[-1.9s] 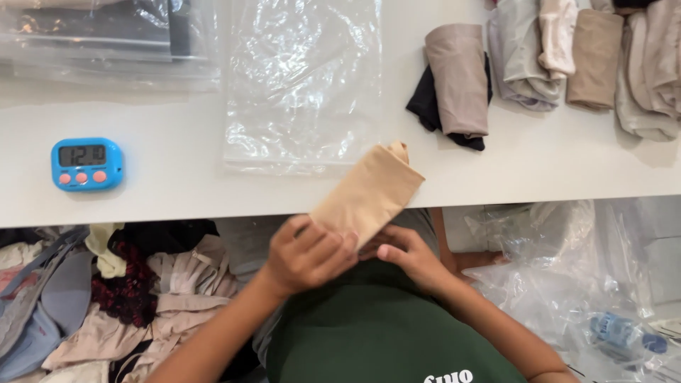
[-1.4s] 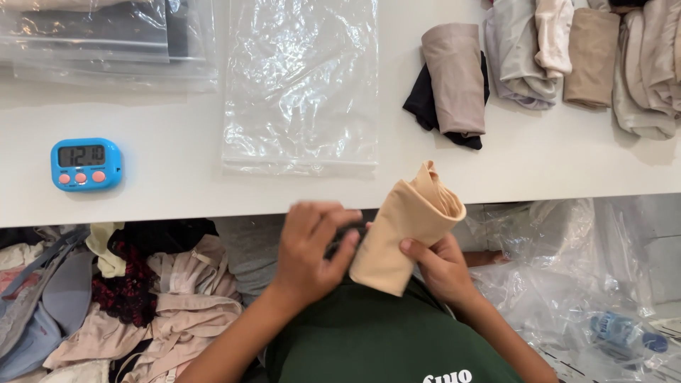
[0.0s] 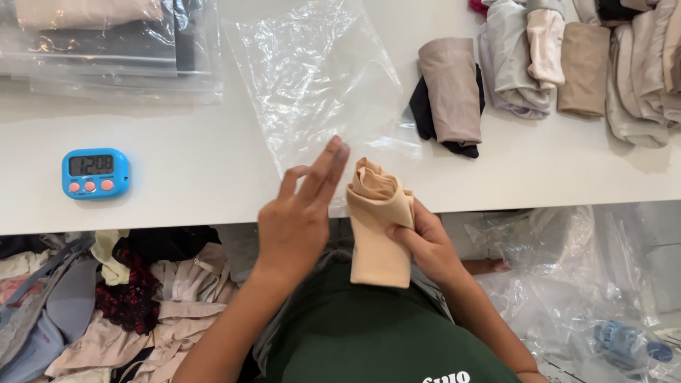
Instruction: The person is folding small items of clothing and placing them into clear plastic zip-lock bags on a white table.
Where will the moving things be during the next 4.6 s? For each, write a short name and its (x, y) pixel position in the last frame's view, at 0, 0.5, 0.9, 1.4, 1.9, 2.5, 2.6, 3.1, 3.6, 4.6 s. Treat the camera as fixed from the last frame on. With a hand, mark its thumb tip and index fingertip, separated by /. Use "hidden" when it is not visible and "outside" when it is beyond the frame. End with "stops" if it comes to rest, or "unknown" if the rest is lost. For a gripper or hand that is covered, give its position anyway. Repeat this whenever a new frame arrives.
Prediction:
clear zip-lock bag: (325, 98) (327, 120) (337, 127) (340, 126) (341, 127) (345, 122) (343, 124) (345, 113) (327, 125) (327, 125)
folded peach garment: (380, 226) (383, 164) (364, 149) (342, 137) (298, 70) (301, 72) (303, 58) stops
folded mauve-grey garment: (451, 90) (451, 90) (451, 90) (451, 90) (451, 90) (451, 90) (451, 90) (451, 90) (463, 70) (401, 228)
left hand: (317, 188)/(344, 146) (335, 231)/(383, 186) (341, 233)/(402, 190) (355, 233)/(418, 198) (350, 240)/(420, 201) (352, 235)/(411, 192) (356, 228)/(404, 183) (376, 227)/(395, 194) (346, 234)/(351, 223) (400, 228)/(399, 206)
right hand: (391, 227)/(386, 196) (390, 171)/(386, 162) (393, 180)/(393, 153) (334, 190)/(320, 141) (281, 127)/(269, 70) (292, 161)/(278, 100) (322, 177)/(307, 136) (459, 141)/(472, 94) (488, 105)/(476, 84) (432, 251)/(431, 199)

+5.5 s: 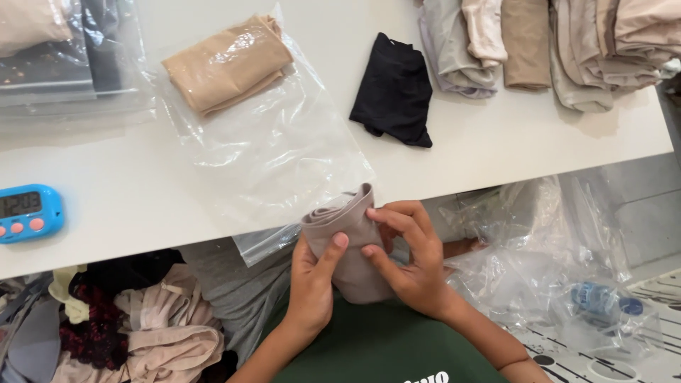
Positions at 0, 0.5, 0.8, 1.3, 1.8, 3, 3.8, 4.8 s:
folded mauve-grey garment: (349, 245) (341, 247) (351, 257) (347, 266) (378, 266) (358, 270) (345, 176) (329, 168)
left hand: (340, 236)/(338, 216) (353, 243)/(344, 232) (360, 253)/(334, 219) (361, 254)/(328, 236) (275, 240)/(261, 221) (261, 223)/(279, 204) (317, 237)/(317, 204) (312, 239)/(328, 200)
right hand: (367, 244)/(371, 214) (360, 258)/(364, 225) (363, 256)/(361, 234) (358, 262)/(347, 239) (384, 242)/(365, 227) (352, 240)/(350, 234) (359, 189)/(366, 151) (314, 195)/(306, 183)

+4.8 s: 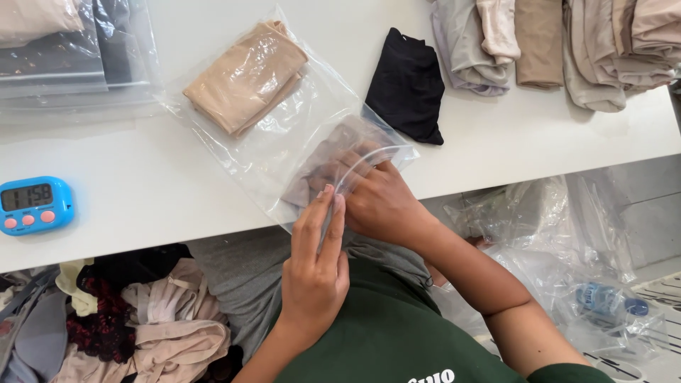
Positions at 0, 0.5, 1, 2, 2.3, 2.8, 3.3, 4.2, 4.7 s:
folded mauve-grey garment: (340, 165) (339, 175) (339, 172) (330, 168) (326, 170) (323, 164) (331, 175) (325, 170) (282, 115)
left hand: (322, 236)/(341, 197) (323, 235)/(344, 200) (322, 234)/(338, 200) (307, 214)/(323, 186) (308, 220)/(331, 191) (307, 213)/(328, 180) (286, 207)/(303, 182) (305, 224)/(322, 195) (299, 236)/(346, 204)
right hand: (325, 192)/(317, 179) (316, 183)/(302, 162) (365, 206)/(348, 208) (350, 226)/(335, 222) (322, 220)/(317, 198) (324, 183)/(314, 172) (331, 198)/(308, 183) (323, 230)/(309, 203) (268, 180)/(254, 128)

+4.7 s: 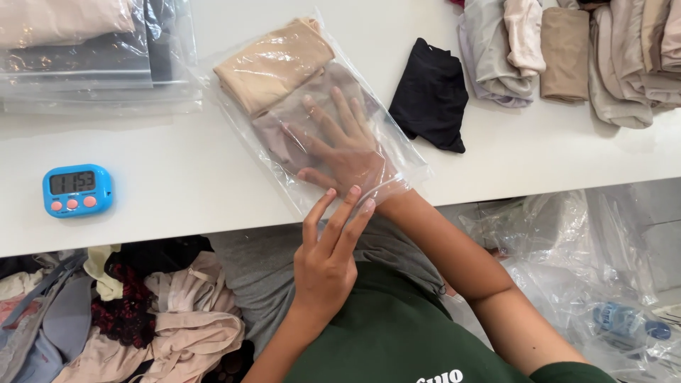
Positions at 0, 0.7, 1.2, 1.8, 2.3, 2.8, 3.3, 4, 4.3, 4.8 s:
clear zip-lock bag: (314, 122) (317, 125) (326, 117) (328, 115) (319, 127) (319, 127) (311, 125) (324, 117) (322, 121) (320, 123)
folded tan garment: (565, 55) (565, 55) (565, 55) (575, 57) (526, 154) (396, 242) (447, 259) (385, 181) (372, 166) (365, 171)
left hand: (322, 233)/(371, 203) (333, 232)/(374, 204) (331, 227)/(366, 198) (359, 220)/(358, 180) (407, 251)/(413, 205) (377, 243)/(375, 211) (324, 237)/(345, 225) (335, 229)/(372, 200) (342, 234)/(363, 211) (343, 227)/(337, 214)
right hand: (294, 179)/(285, 128) (294, 181)/(272, 147) (512, 135)/(498, 130) (575, 87)/(571, 67) (555, 190)/(540, 159) (418, 255)/(402, 216) (460, 248)/(441, 231) (393, 185)/(387, 174) (385, 187)/(378, 168) (387, 220)/(368, 201)

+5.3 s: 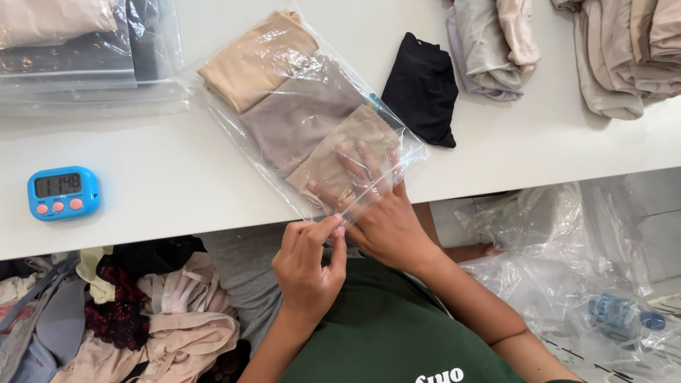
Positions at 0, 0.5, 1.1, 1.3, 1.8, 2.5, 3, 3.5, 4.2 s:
left hand: (335, 225)/(337, 219) (334, 230)/(347, 228) (309, 154)/(291, 126) (305, 95)/(263, 38) (293, 97)/(266, 44) (314, 101)/(277, 41) (314, 64)/(303, 23) stops
right hand: (330, 220)/(313, 182) (331, 207)/(325, 163) (395, 148)/(386, 125) (295, 105)/(280, 49) (272, 104)/(264, 47) (284, 143)/(285, 65) (282, 149)/(291, 65) (273, 171)/(296, 92) (299, 202)/(323, 124)

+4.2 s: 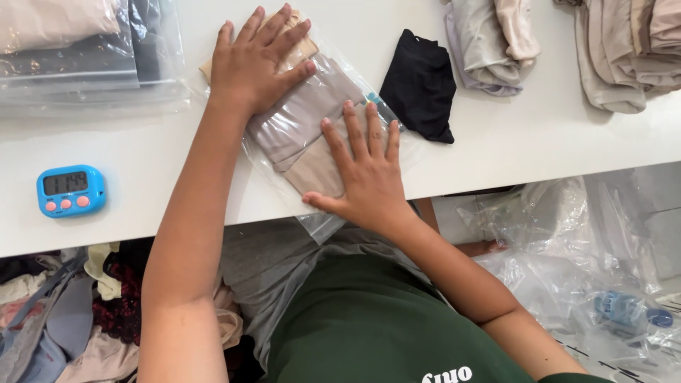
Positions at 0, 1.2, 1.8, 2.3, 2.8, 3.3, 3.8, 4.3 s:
clear zip-lock bag: (303, 119) (302, 113) (301, 116) (310, 145) stops
folded peach garment: (261, 53) (261, 53) (261, 53) (299, 75) stops
folded mauve-grey garment: (301, 110) (301, 110) (301, 110) (307, 134) (306, 138) stops
folded tan garment: (332, 160) (332, 160) (332, 160) (316, 191) (311, 197) stops
left hand: (315, 64)/(307, 21) (384, 191)/(399, 145) (382, 206)/(397, 156) (376, 295)/(368, 293) (354, 238)/(356, 244) (358, 237)/(357, 243) (358, 237)/(358, 244) (352, 236)/(356, 243)
right hand: (301, 197)/(323, 120) (419, 147)/(422, 156) (414, 153)/(415, 169) (389, 227)/(388, 240) (378, 234)/(381, 245) (372, 233)/(376, 247) (368, 235)/(373, 248) (367, 237)/(373, 251)

